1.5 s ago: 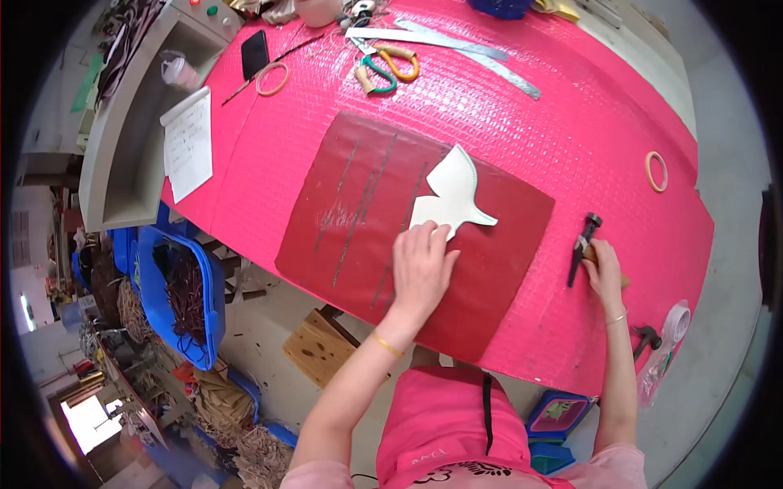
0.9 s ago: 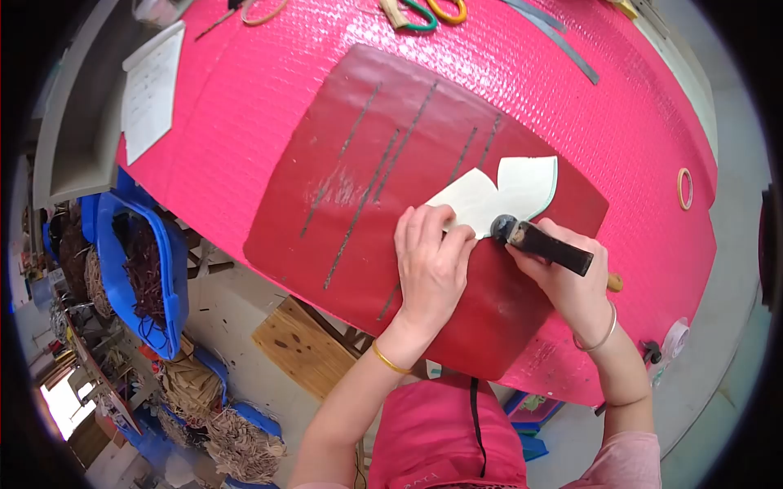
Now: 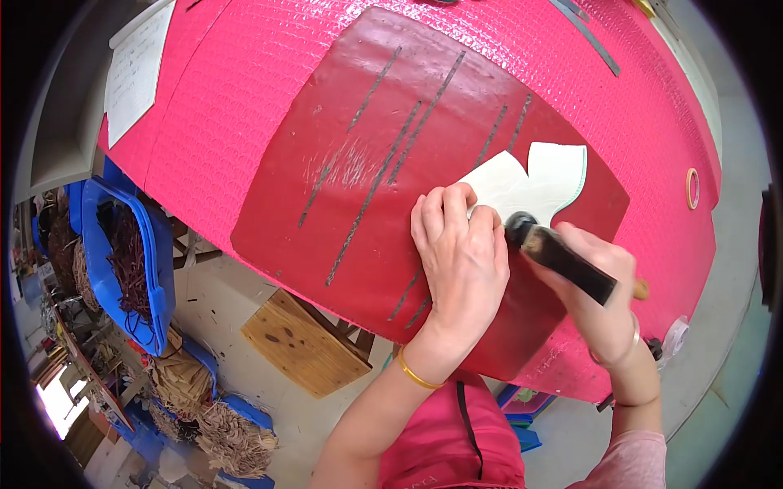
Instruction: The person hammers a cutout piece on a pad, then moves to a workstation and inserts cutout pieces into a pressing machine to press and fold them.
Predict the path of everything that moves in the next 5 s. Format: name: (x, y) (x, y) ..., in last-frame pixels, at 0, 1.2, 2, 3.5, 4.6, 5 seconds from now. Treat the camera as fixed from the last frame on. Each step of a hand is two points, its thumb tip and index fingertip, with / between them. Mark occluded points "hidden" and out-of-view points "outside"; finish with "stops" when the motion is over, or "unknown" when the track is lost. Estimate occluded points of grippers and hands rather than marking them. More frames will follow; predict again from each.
black hammer with wooden handle: (557, 254) (554, 251) (564, 257) (555, 257) (543, 253) (540, 237)
left hand: (495, 229)/(492, 226) (486, 226)/(485, 221) (481, 225)/(482, 222) (467, 215)/(468, 212) (462, 205)/(461, 205) (461, 203)/(464, 200)
right hand: (540, 257)/(570, 257) (535, 259)/(564, 256) (532, 260)/(564, 255) (523, 261)/(558, 260) (510, 256)/(547, 255) (504, 246)/(537, 245)

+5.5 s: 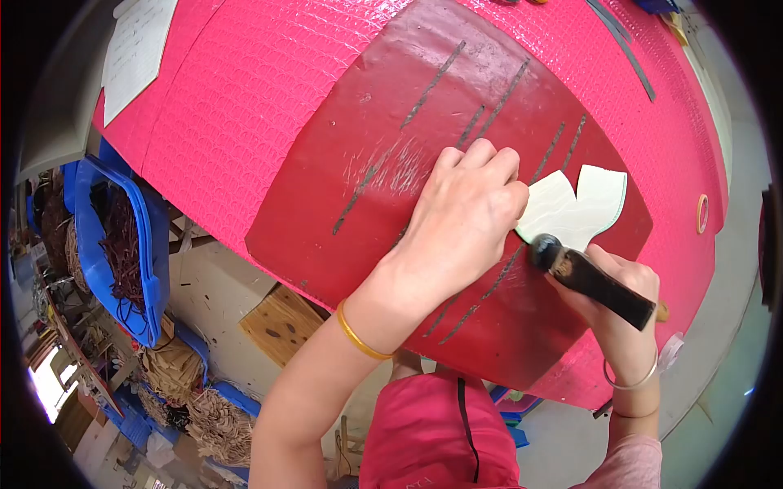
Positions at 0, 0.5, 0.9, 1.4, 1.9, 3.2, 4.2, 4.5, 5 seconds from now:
black hammer with wooden handle: (586, 275) (578, 265) (586, 266) (590, 264) (583, 242) (671, 365) hidden hidden hidden
white wing-shaped cutout piece: (574, 210) (573, 208) (573, 206) (573, 206) (578, 199) (538, 239) outside outside outside
left hand: (506, 214)/(507, 212) (500, 201)/(499, 205) (501, 198)/(502, 199) (490, 184)/(495, 190) (454, 158)/(460, 154) (521, 264)/(496, 250) outside outside outside
right hand: (558, 281)/(585, 277) (547, 265)/(580, 272) (547, 266)/(585, 276) (554, 266)/(592, 276) (542, 246)/(576, 249) (596, 331)/(609, 309) outside outside outside

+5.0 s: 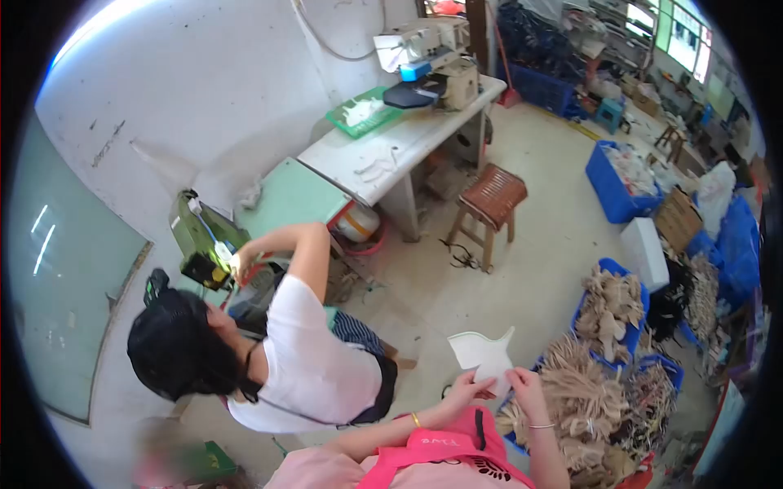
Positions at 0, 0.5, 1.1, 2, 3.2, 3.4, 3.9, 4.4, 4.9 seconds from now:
white wing-shaped cutout piece: (485, 357) (432, 160) (363, 101) stops
white wing-shaped cutout piece: hidden (366, 164) (366, 164) (363, 144) (428, 104) stops
left hand: (491, 381)/(493, 379) (458, 201)/(463, 203) (372, 158)/(372, 161) (363, 137)/(360, 136) (425, 95)/(420, 89) stops
right hand: (505, 375)/(503, 384) (448, 143)/(447, 144) (368, 100)/(366, 93) (457, 129)/(455, 135) (467, 123)/(463, 125) (451, 93)/(447, 93) (428, 92)/(425, 89) stops

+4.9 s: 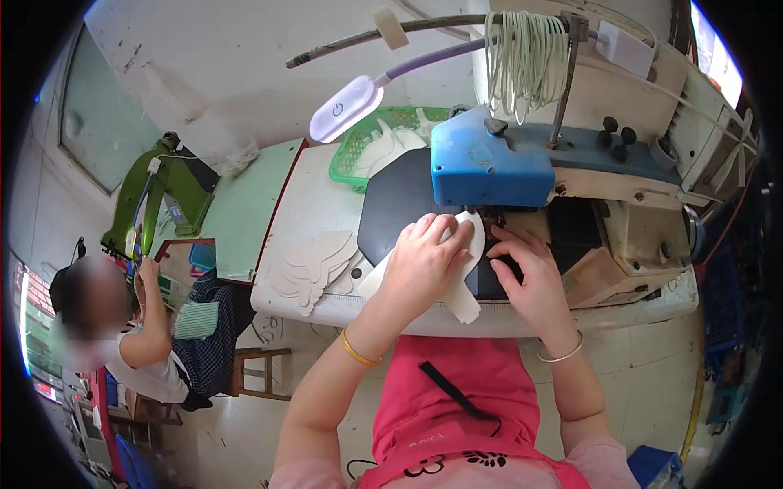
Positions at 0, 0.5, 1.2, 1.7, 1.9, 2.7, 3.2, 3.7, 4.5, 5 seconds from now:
white wing-shaped cutout piece: (458, 275) (455, 275) (455, 271) (458, 263) (459, 259) (468, 234) (468, 224) (443, 228) (441, 250) (439, 265)
left hand: (462, 254)/(469, 226) (467, 258)/(465, 219) (466, 262)/(464, 220) (462, 253)/(464, 217) (459, 251)/(461, 219) (460, 250)/(463, 219) (466, 236)/(463, 200) (454, 215)/(457, 200) (442, 181)/(445, 175) (413, 277)/(426, 253)
right hand: (495, 263)/(495, 254) (502, 269)/(501, 261) (503, 271)/(503, 265) (507, 275)/(505, 267) (507, 275)/(506, 267) (507, 259)/(510, 250) (502, 251)/(507, 243) (497, 253)/(501, 246) (491, 262)/(494, 252) (450, 290)/(449, 266)

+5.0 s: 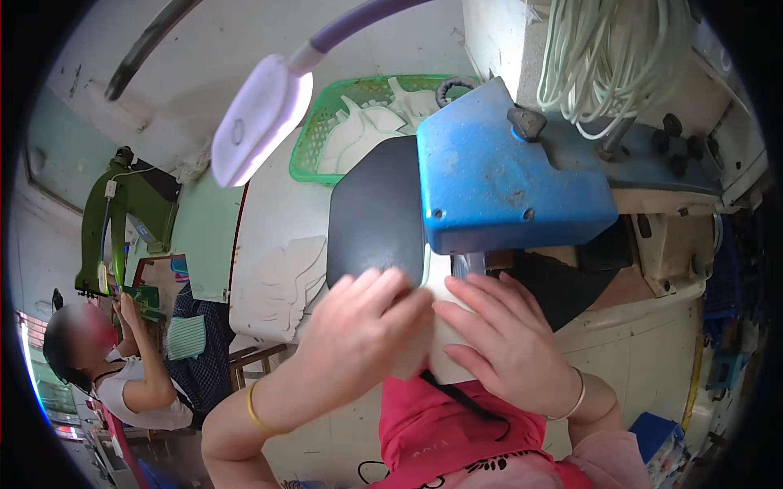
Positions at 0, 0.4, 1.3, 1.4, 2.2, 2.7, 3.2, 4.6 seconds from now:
white wing-shaped cutout piece: (438, 320) (487, 314) (484, 311) (485, 309) (482, 294) (477, 277) (467, 268) (392, 181)
left hand: (404, 332)/(419, 299) (469, 298)/(475, 258) (467, 286)/(471, 256) (467, 285)/(472, 257) (453, 272)/(466, 248) (442, 256)/(450, 244) (457, 279)/(465, 256) (446, 258)/(458, 245)
right hand: (453, 348)/(452, 319) (518, 310)/(529, 266) (502, 272)/(492, 244) (508, 270)/(496, 245) (520, 269)/(514, 246) (512, 260)/(508, 243) (504, 275)/(505, 248) (504, 281)/(505, 259)

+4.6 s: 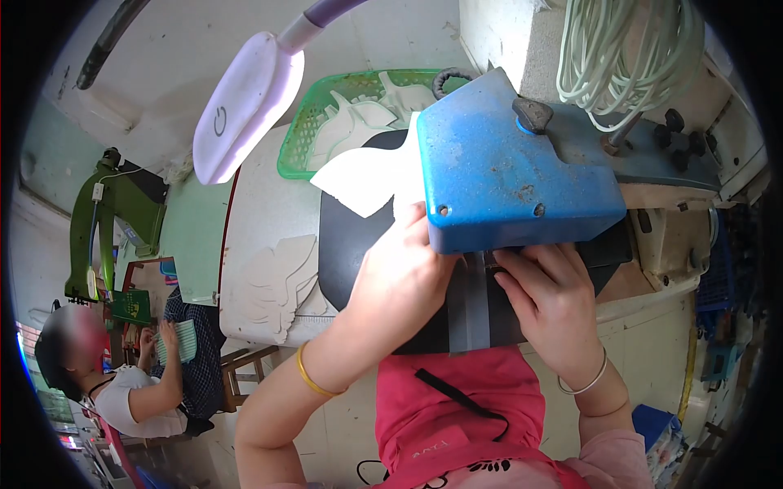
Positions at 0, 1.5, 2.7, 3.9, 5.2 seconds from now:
white wing-shaped cutout piece: (385, 177) (351, 129) stops
white wing-shaped cutout piece: (275, 270) (250, 268) (462, 333) (472, 312) (413, 166)
left hand: (445, 256)/(457, 243) (258, 237)/(250, 226) (460, 302)/(466, 252) (445, 298)/(466, 242) (435, 235)/(454, 212)
right hand: (505, 279)/(506, 257) (476, 428)/(468, 417) (492, 278)/(493, 264) (504, 292)/(504, 274) (495, 291)/(496, 264)

